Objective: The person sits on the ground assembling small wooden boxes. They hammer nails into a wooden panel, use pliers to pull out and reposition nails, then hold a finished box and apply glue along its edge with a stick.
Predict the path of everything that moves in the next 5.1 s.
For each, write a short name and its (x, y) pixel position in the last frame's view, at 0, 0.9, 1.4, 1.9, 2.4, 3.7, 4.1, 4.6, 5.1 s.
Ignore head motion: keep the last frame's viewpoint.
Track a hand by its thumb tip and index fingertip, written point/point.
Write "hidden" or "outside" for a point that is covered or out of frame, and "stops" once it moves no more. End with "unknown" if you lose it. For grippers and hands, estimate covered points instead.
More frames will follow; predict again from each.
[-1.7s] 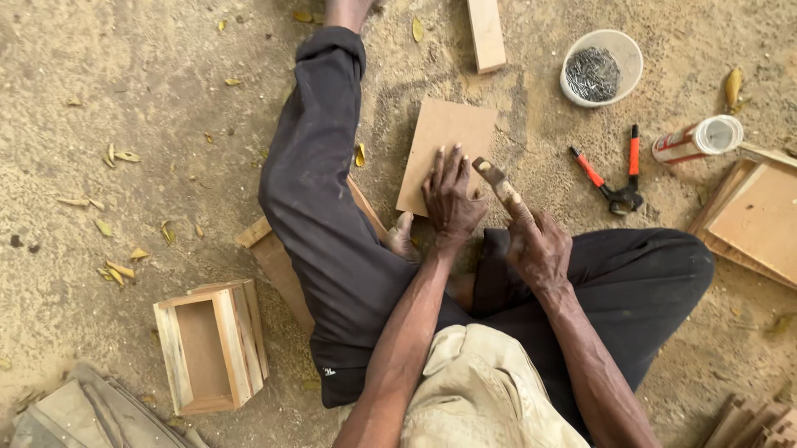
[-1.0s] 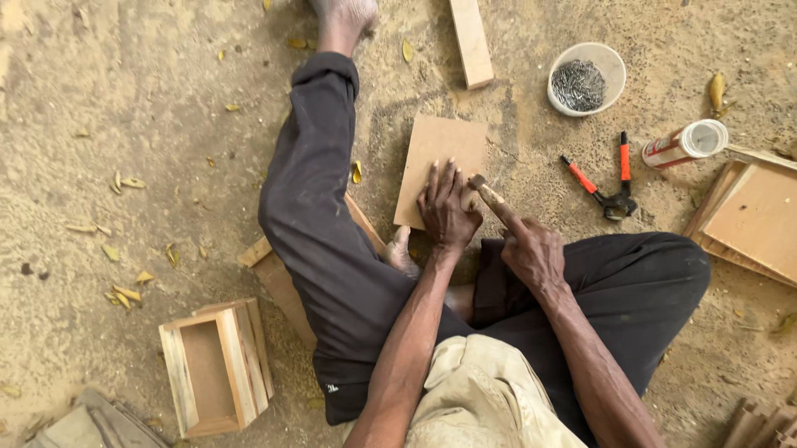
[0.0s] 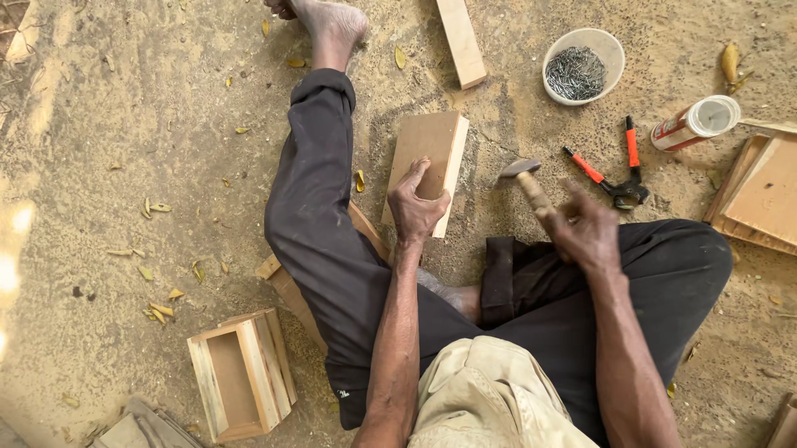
wooden box with fibreboard base: (427, 172) (441, 177) stops
orange-handled pliers: (619, 179) (592, 198) (470, 173) (470, 181) (464, 178) (463, 178) (468, 172) (469, 172) (478, 158)
left hand: (440, 189)/(424, 159) (468, 183)/(458, 166) (466, 175)/(467, 167) (458, 181)/(462, 172) (458, 186)/(457, 172) (468, 190)/(465, 178) (454, 193)/(461, 172) (458, 186)/(464, 173) (457, 182)/(460, 167)
right hand: (547, 212)/(565, 177) (596, 183)/(597, 187) (481, 167)/(472, 169) (476, 182)/(464, 163) (446, 186)/(448, 175) (451, 161)/(454, 168) (471, 133)/(475, 137) (498, 117)/(485, 149) (538, 93)/(496, 113)

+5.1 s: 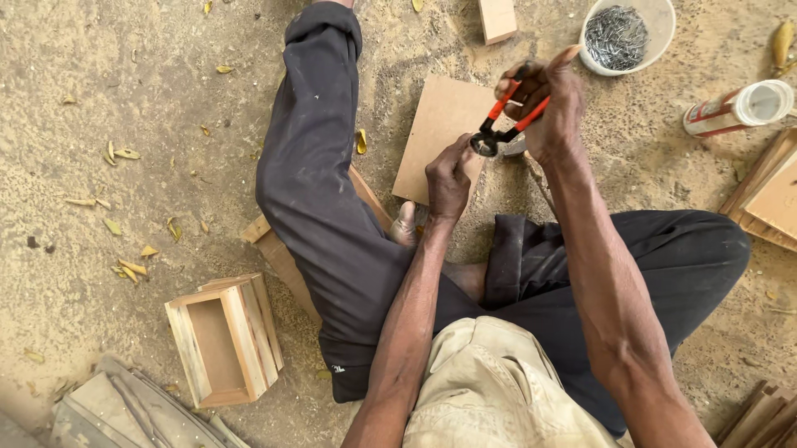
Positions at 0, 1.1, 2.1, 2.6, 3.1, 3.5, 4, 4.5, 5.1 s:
wooden-handled hammer: hidden (541, 176) (539, 181) (526, 189) (509, 186) (504, 180) (504, 178) (501, 177) (495, 180)
orange-handled pliers: (501, 126) (609, 196) (602, 198) stops
left hand: (465, 149)/(469, 133) (451, 155)/(462, 145) (446, 170)/(460, 151) (444, 178)/(459, 154) (446, 182)/(461, 151) (450, 182)/(465, 152) (454, 178)/(467, 151) stops
right hand: (574, 57)/(520, 75) (549, 181)/(561, 147) (550, 208)/(556, 181) (525, 221)/(542, 188) (506, 225)/(526, 182) (502, 218)/(517, 177) (502, 214)/(514, 176) (501, 209)/(510, 173) (498, 211)/(506, 177)

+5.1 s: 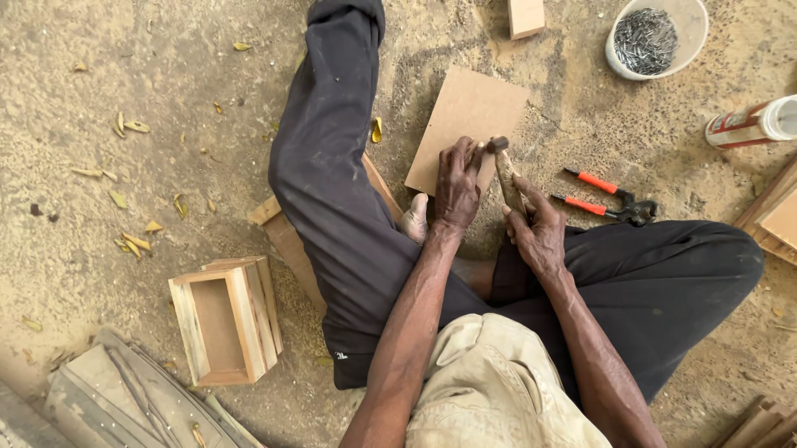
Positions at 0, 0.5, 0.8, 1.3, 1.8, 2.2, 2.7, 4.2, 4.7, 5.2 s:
wooden-handled hammer: (508, 178) (508, 176) (539, 175) (522, 178) (513, 181) (559, 180) (543, 189) (545, 184) stops
left hand: (469, 169)/(479, 144) (463, 165)/(477, 141) (463, 169)/(476, 140) (466, 169)/(483, 146) (468, 167)/(483, 147) (467, 159)/(476, 141) (471, 149)/(478, 144) (483, 155)/(487, 144) (482, 141)/(491, 124) (490, 138)/(493, 130)
right hand: (509, 210)/(520, 176) (509, 210)/(520, 175) (533, 208)/(550, 174) (517, 211)/(534, 177) (508, 214)/(519, 179) (553, 208)/(571, 178) (542, 212)/(557, 177) (551, 194)/(555, 172) (546, 195)/(550, 171) (539, 193)/(550, 169)

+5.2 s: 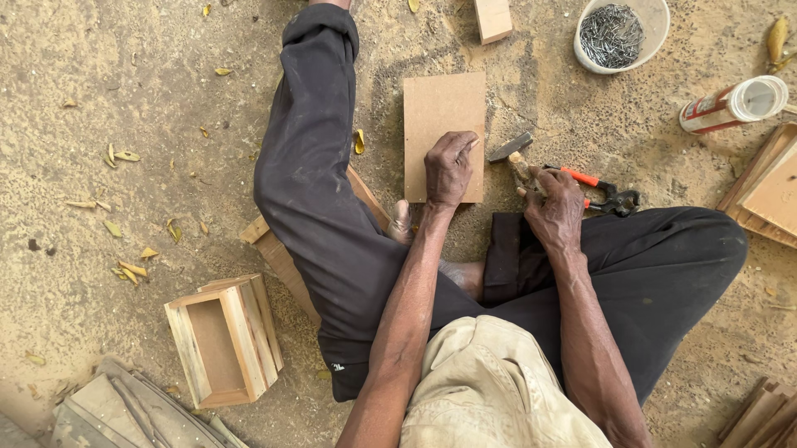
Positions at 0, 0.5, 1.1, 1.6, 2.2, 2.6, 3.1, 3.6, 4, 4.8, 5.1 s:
wooden-handled hammer: (528, 180) (529, 181) (529, 173) (507, 170) (527, 168) (506, 169) (516, 158) stops
left hand: (472, 141)/(474, 133) (475, 140)/(472, 133) (475, 138)/(470, 131) (474, 140)/(467, 125) (490, 154)/(476, 133) (485, 161)/(479, 138) (486, 162)/(464, 127) (486, 163)/(466, 128) (488, 165)/(464, 129) (491, 166)/(461, 131) (483, 167)/(463, 132)
right hand: (525, 191)/(533, 167) (533, 209)/(543, 172) (530, 199)/(543, 166) (516, 202)/(514, 170) (529, 193)/(538, 165) (515, 192)/(515, 164) (523, 183)/(523, 158) stops

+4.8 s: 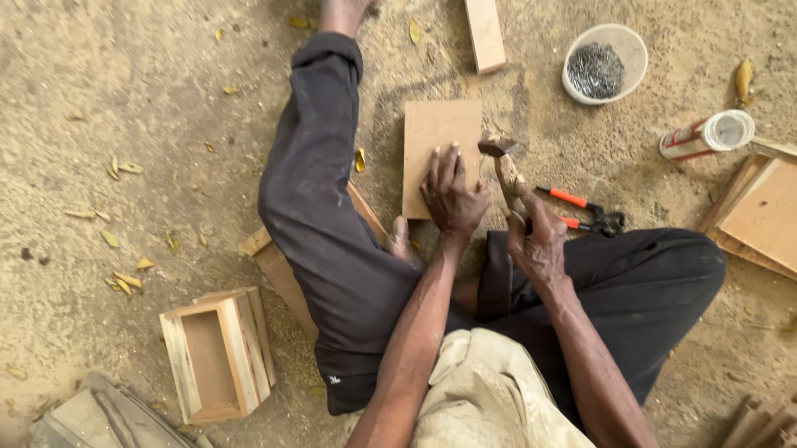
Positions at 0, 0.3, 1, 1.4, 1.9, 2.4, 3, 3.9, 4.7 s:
wooden box with fibreboard base: (442, 159) (442, 159) (443, 159) (442, 159) (442, 159) (441, 158) (442, 158) (453, 153) (481, 143)
wooden-handled hammer: (509, 180) (506, 184) (499, 184) (510, 181) (502, 184) (503, 181) (549, 176) (537, 182) (537, 182)
left hand: (484, 188)/(456, 154) (477, 188)/(458, 155) (475, 181)/(449, 143) (477, 180)/(446, 150) (479, 184)/(447, 145) (476, 181)/(449, 144) (482, 183)/(423, 132) (426, 159)/(420, 149) (482, 145)/(469, 127)
right hand: (511, 206)/(514, 186) (512, 207)/(512, 185) (509, 209)/(507, 185) (513, 206)/(515, 185) (508, 213)/(508, 183) (511, 210)/(508, 183) (547, 206)/(559, 177) (471, 206)/(488, 167) (480, 220)/(470, 183)

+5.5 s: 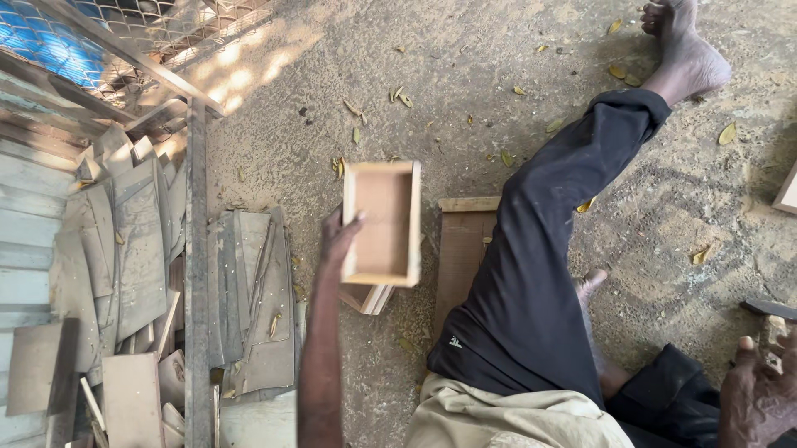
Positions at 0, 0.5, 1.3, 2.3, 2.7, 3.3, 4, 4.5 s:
wooden box with fibreboard base: (381, 224) (366, 258) (367, 257) (411, 222) (433, 219) (476, 223) (598, 274) (588, 267)
left hand: (364, 220)/(364, 207) (349, 240)/(345, 232) (356, 234)/(354, 225) (393, 203)/(390, 177) (405, 204)/(399, 166) (452, 217)/(450, 210) (583, 254)/(585, 239) (576, 252)/(572, 229)
right hand: (746, 347)/(782, 346) (754, 351)/(786, 346) (751, 362)/(763, 349) (766, 354)/outside (752, 348)/(796, 344) (723, 371)/(753, 360) outside outside

